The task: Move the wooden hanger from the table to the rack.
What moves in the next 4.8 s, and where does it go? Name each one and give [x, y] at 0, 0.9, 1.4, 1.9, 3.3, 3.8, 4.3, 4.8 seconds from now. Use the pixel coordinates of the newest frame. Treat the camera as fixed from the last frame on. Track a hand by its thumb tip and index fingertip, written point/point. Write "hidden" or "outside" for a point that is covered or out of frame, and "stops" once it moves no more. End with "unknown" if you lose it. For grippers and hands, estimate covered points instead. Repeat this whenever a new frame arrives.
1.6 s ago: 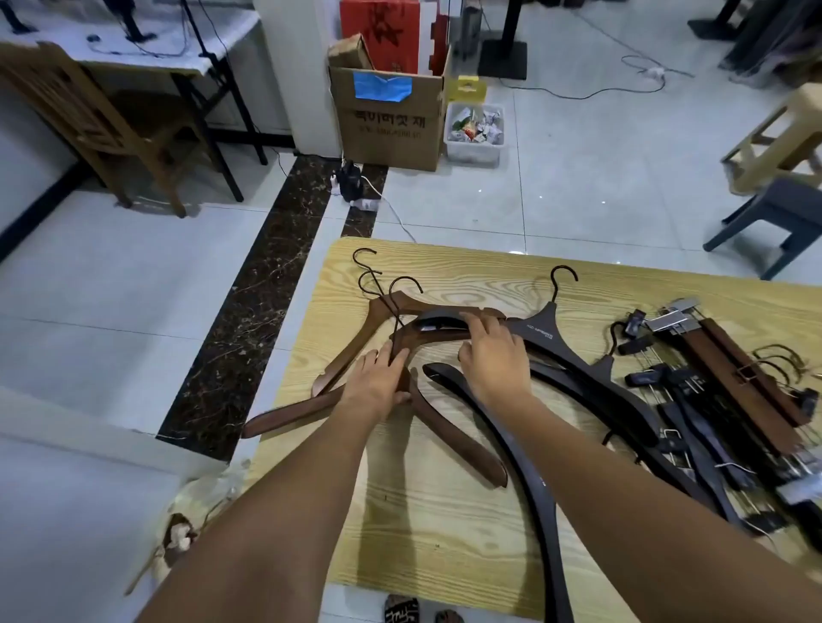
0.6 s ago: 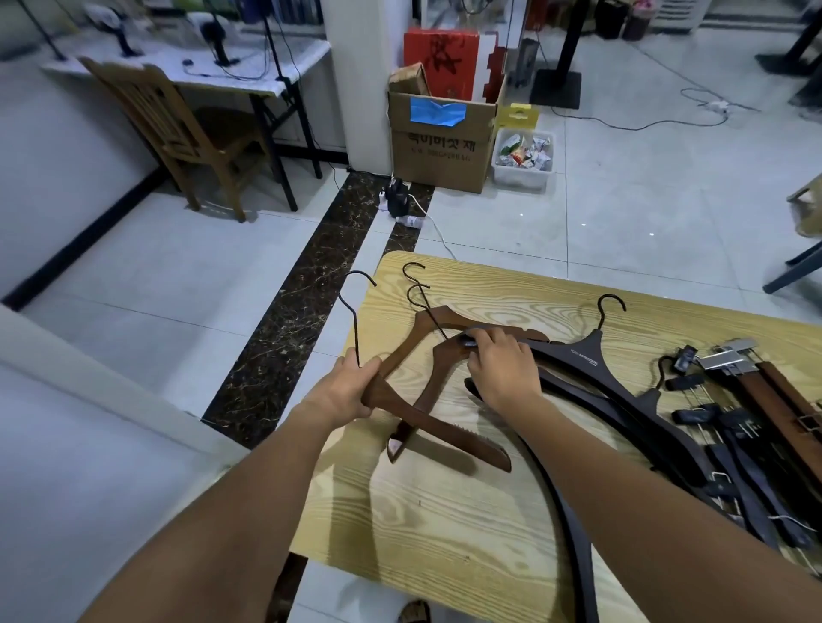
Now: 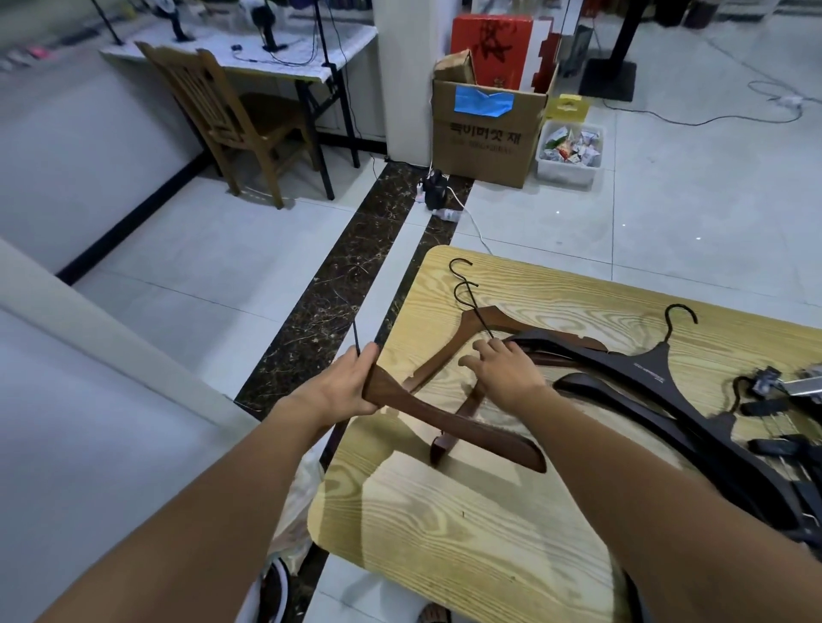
brown wooden hanger with ridged shoulders: [378, 387] [364, 376] [360, 381] [369, 368] outside hidden hidden hidden
dark brown notched wooden hanger: [495, 360] [456, 347] [464, 348] [451, 331] [429, 272] outside hidden hidden
left hand: [376, 405]/[373, 367] [362, 389]/[364, 360] [358, 392]/[363, 363] [367, 380]/[370, 350] [40, 622]/outside unknown
right hand: [486, 378]/[457, 353] [439, 368]/[424, 356] [477, 376]/[485, 322] [477, 332]/[487, 326] [464, 309]/[516, 284] outside unknown

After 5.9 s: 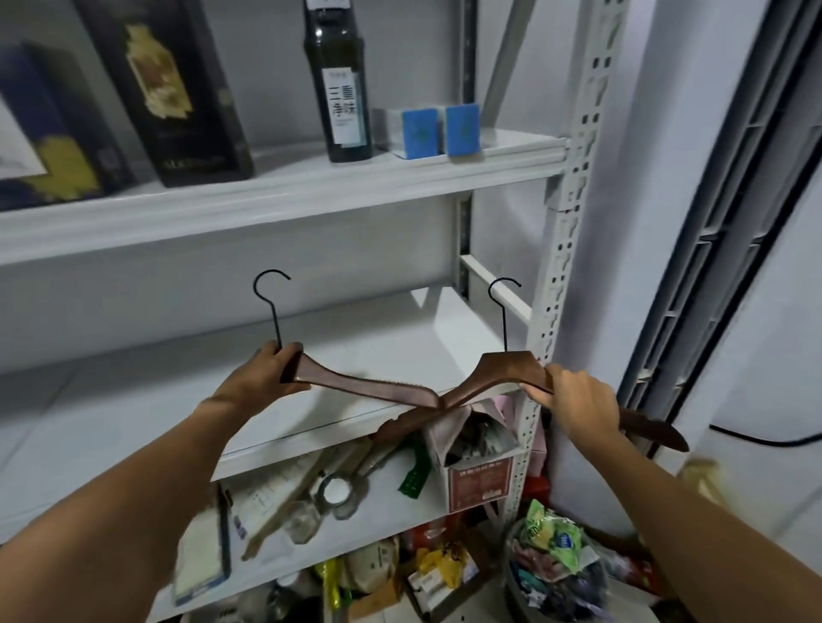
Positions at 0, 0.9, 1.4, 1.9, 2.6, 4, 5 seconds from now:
brown wooden hanger with ridged shoulders: [298, 367] [332, 347] [344, 347] [373, 329] [387, 316] [384, 310] [388, 297]
dark brown notched wooden hanger: [507, 367] [423, 331] [416, 325] [434, 332] [440, 326] [390, 326] [393, 312]
left hand: [309, 387]/[301, 351] [347, 366]/[344, 340] [340, 363]/[339, 344] [358, 346]/[367, 333] [370, 332]/[378, 320] [367, 356]/[355, 337] [387, 328]/[377, 305]
right hand: [522, 382]/[549, 373] [452, 354]/[478, 352] [441, 337]/[474, 354] [456, 350]/[483, 354] [459, 338]/[478, 347] [406, 349]/[422, 331] [412, 318]/[427, 299]

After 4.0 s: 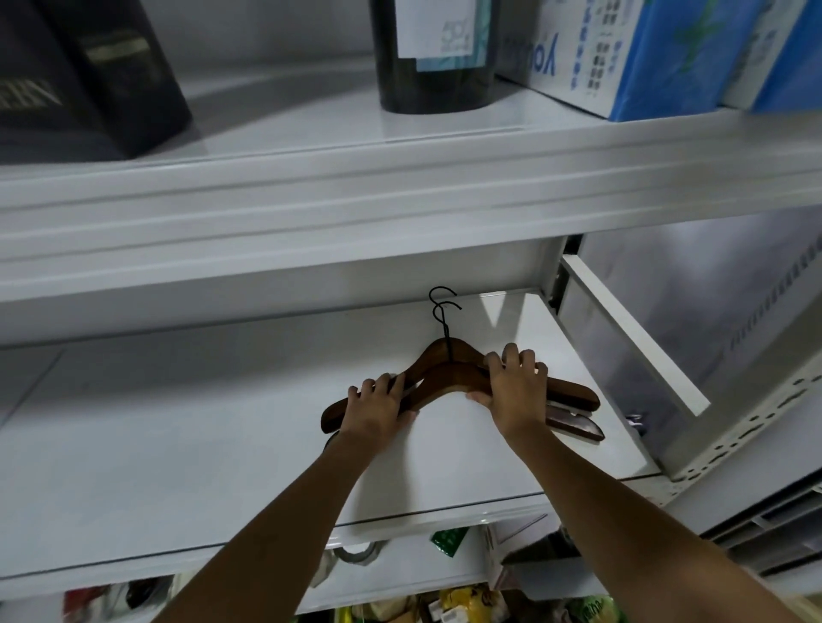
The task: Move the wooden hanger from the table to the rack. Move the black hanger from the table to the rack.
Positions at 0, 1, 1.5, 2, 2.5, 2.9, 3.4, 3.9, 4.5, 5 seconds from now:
brown wooden hanger with ridged shoulders: [447, 349] [458, 344] [445, 366] [445, 366] hidden hidden hidden hidden hidden hidden
left hand: [413, 406]/[399, 369] [448, 377]/[437, 335] [648, 413]/[645, 365] unknown
right hand: [470, 399]/[496, 374] [488, 364]/[513, 331] [694, 421]/[720, 369] unknown

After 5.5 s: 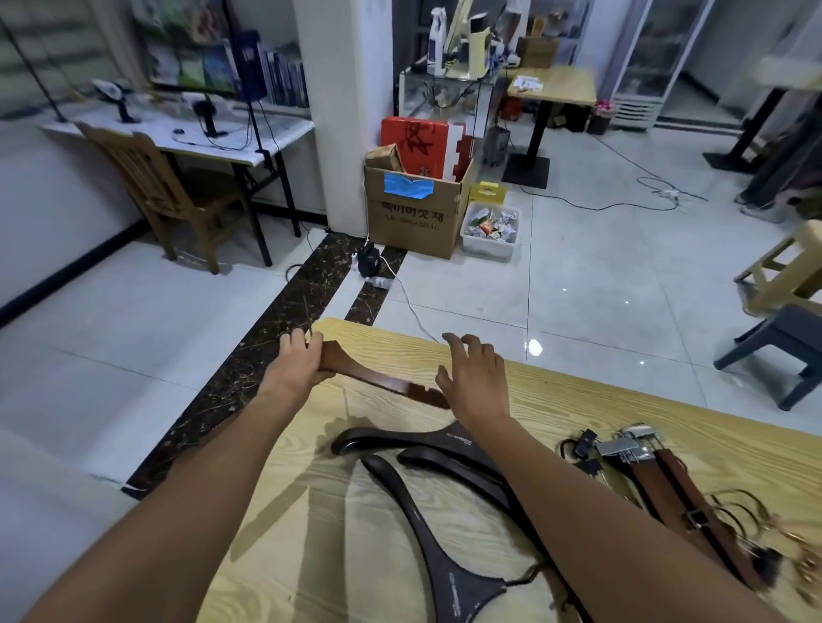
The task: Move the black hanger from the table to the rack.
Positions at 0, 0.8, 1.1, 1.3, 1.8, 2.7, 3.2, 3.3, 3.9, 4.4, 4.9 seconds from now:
reddish brown notched wooden hanger: [326, 356] [324, 428] [326, 434] [337, 443] [306, 456] [235, 461] [170, 484] [130, 489] outside hidden hidden
wide black hanger with white logo: [462, 591] [462, 591] [462, 591] [462, 591] [451, 580] [411, 583] [379, 555] [366, 540] [253, 445] outside hidden
left hand: [334, 369]/[314, 340] [322, 445]/[324, 405] [325, 453]/[327, 409] [334, 462]/[338, 419] [307, 474]/[309, 427] [225, 492]/[234, 440] [174, 509]/[165, 451] [141, 514]/[121, 452] outside unknown
right hand: [443, 366]/[450, 334] [503, 456]/[506, 429] [516, 500]/[522, 475] [512, 544]/[520, 515] [424, 591]/[462, 568] outside/[416, 546] [408, 597]/[414, 573] [384, 598]/[405, 560] [250, 532]/[305, 461] outside unknown

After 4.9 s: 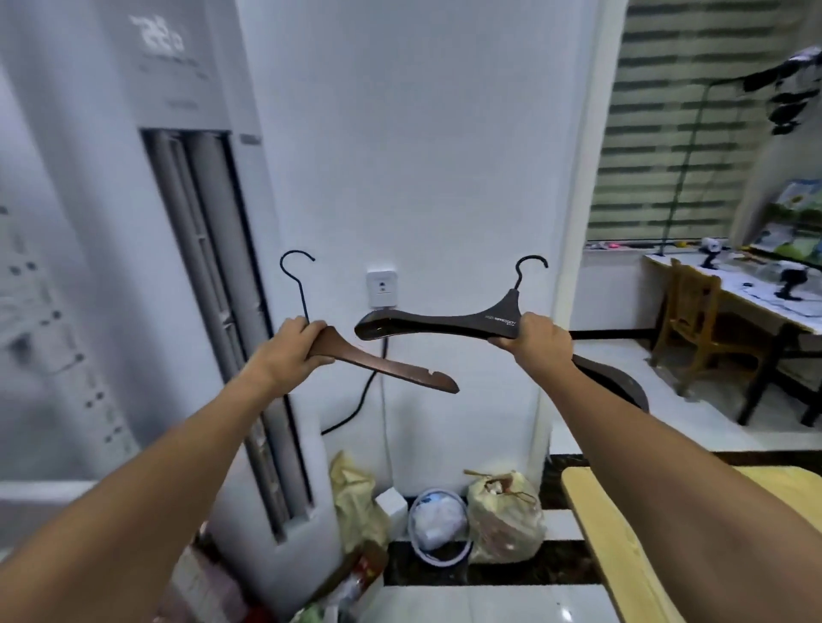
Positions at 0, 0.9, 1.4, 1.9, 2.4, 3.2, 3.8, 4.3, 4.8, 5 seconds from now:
reddish brown notched wooden hanger: [324, 342] [109, 572] outside outside outside outside outside stops
wide black hanger with white logo: [503, 320] [276, 393] [109, 551] [12, 582] [38, 573] [55, 569] outside outside outside hidden
left hand: [333, 355]/[323, 324] [141, 579]/[102, 549] outside outside outside outside outside outside unknown
right hand: [491, 338]/[525, 336] [274, 419]/[294, 397] [103, 593]/[132, 530] outside/[31, 567] [29, 619]/[52, 557] [47, 616]/[66, 555] outside outside outside unknown

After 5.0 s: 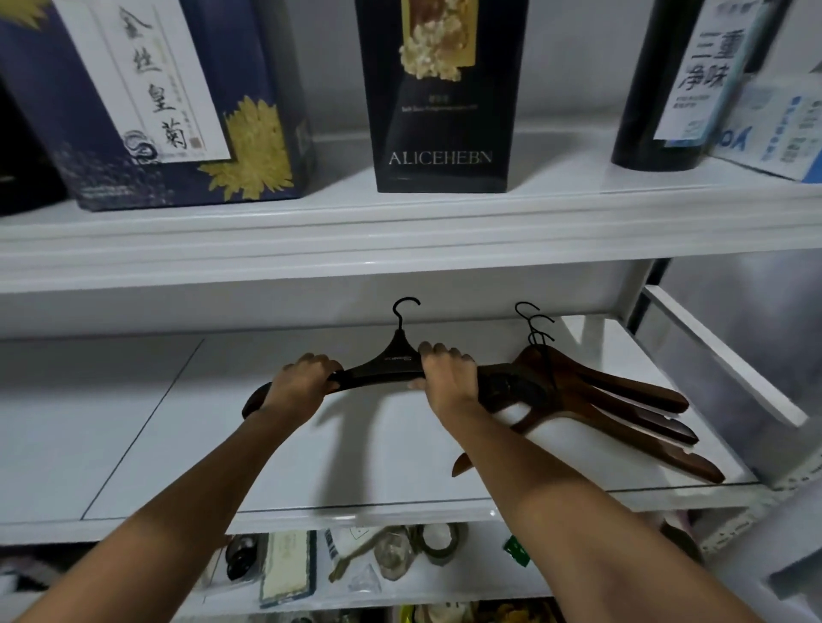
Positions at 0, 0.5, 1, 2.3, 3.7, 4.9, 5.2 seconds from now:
reddish brown notched wooden hanger: [560, 402] [560, 402] [560, 402] [549, 408] [575, 396] [626, 431] hidden
wide black hanger with white logo: [399, 361] [346, 373] [344, 376] [346, 363] [346, 363] [346, 363] hidden
left hand: [335, 372]/[342, 365] [291, 384]/[295, 379] [276, 382]/[285, 378] [473, 437]/[471, 418] [531, 442]/[528, 402] [723, 388]/[721, 381] outside
right hand: [413, 376]/[428, 348] [386, 426]/[371, 390] [397, 427]/[389, 401] [506, 398]/[521, 373] [582, 412]/[588, 366] [768, 418]/[791, 391] outside

